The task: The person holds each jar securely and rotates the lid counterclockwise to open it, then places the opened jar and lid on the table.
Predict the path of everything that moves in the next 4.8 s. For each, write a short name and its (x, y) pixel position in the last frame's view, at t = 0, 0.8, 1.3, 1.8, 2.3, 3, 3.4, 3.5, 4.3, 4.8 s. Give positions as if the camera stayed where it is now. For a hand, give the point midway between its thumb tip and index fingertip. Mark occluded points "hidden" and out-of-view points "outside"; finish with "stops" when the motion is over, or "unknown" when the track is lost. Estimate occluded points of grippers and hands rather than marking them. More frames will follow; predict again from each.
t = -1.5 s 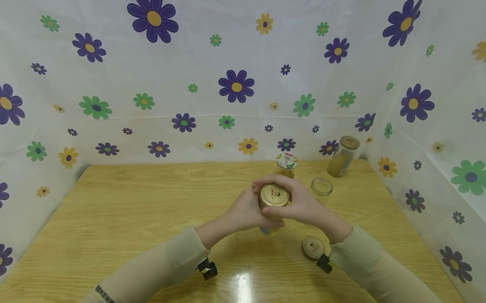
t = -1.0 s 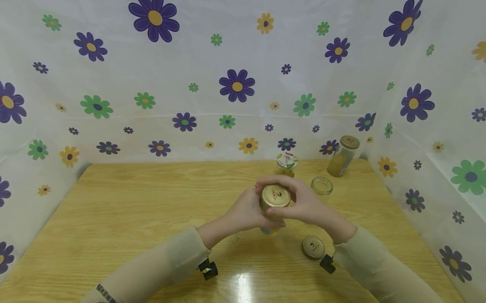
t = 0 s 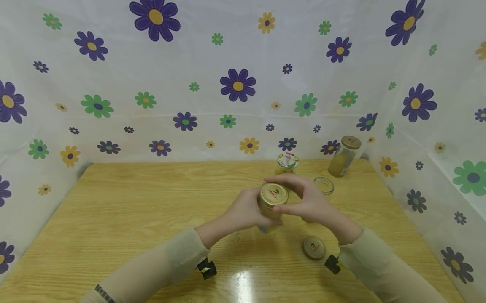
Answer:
gold metal jar lid: (273, 194) (279, 187) (284, 186) (289, 190) (293, 196) (285, 217) (281, 226) (279, 231) (271, 247) (269, 254)
glass jar with blue label: (268, 213) (266, 202) (264, 197) (263, 194) (263, 190) (260, 187) (262, 188) (263, 189) (265, 195) (266, 197)
left hand: (271, 205) (269, 200) (266, 197) (266, 196) (265, 191) (262, 187) (264, 189) (264, 189) (265, 194) (265, 196)
right hand: (259, 192) (265, 185) (269, 184) (274, 186) (277, 193) (270, 213) (266, 222) (265, 226) (258, 243) (256, 248)

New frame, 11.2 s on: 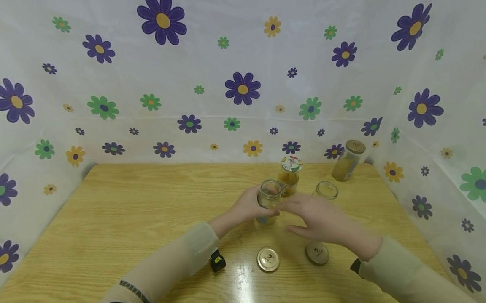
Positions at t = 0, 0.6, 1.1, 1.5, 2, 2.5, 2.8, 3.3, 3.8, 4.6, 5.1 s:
right hand: (271, 213) (289, 183) (313, 157) (334, 152) (344, 154) (348, 162) (347, 166) (346, 167) (343, 165) (332, 163) (332, 159)

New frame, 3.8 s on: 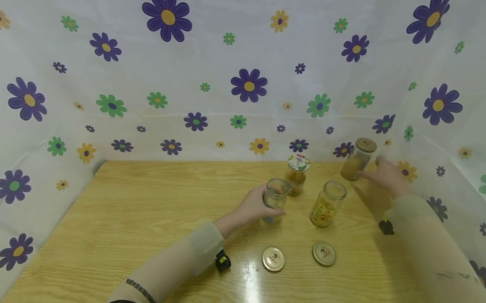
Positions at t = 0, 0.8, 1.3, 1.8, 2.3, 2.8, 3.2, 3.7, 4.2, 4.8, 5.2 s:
tall glass jar with pale label: (356, 162) (358, 163) (358, 162) (357, 162) (356, 162) (356, 162) (356, 163) (356, 165) (356, 166) (353, 166) (345, 164)
gold metal jar lid: (366, 145) (366, 144) (365, 145) (365, 144) (366, 145) (366, 145) (366, 146) (367, 148) (366, 149) (361, 148) (352, 143)
right hand: (352, 164) (341, 161) (340, 157) (341, 157) (340, 158) (340, 159) (341, 162) (341, 162) (340, 161) (338, 165) (329, 162)

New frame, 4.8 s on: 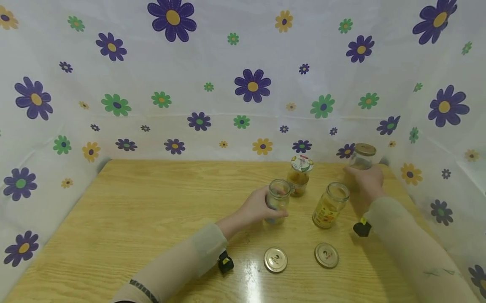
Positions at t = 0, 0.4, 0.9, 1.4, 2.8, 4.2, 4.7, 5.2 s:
tall glass jar with pale label: (358, 167) (350, 165) (342, 160) (346, 150) (315, 161) (290, 188) (285, 195) (282, 199)
gold metal jar lid: (365, 149) (356, 144) (349, 136) (356, 124) (322, 133) (294, 161) (292, 167) (288, 171)
left hand: (276, 201) (277, 201) (276, 201) (276, 201) (277, 200) (265, 145) (274, 151) (282, 164)
right hand: (341, 166) (332, 163) (324, 156) (327, 146) (292, 157) (268, 179) (263, 186) (260, 193)

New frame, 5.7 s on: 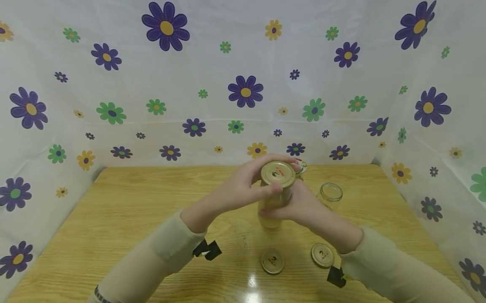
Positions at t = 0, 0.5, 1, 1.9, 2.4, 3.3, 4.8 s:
tall glass jar with pale label: (273, 203) (274, 204) (274, 205) (271, 203) (269, 203) (269, 202) (257, 199)
gold metal jar lid: (278, 174) (278, 175) (278, 175) (275, 174) (272, 172) (261, 174) (229, 193)
left hand: (282, 171) (282, 175) (280, 176) (273, 174) (273, 172) (261, 173) (231, 191)
right hand: (254, 193) (254, 194) (254, 195) (251, 196) (249, 198) (247, 199) (235, 201)

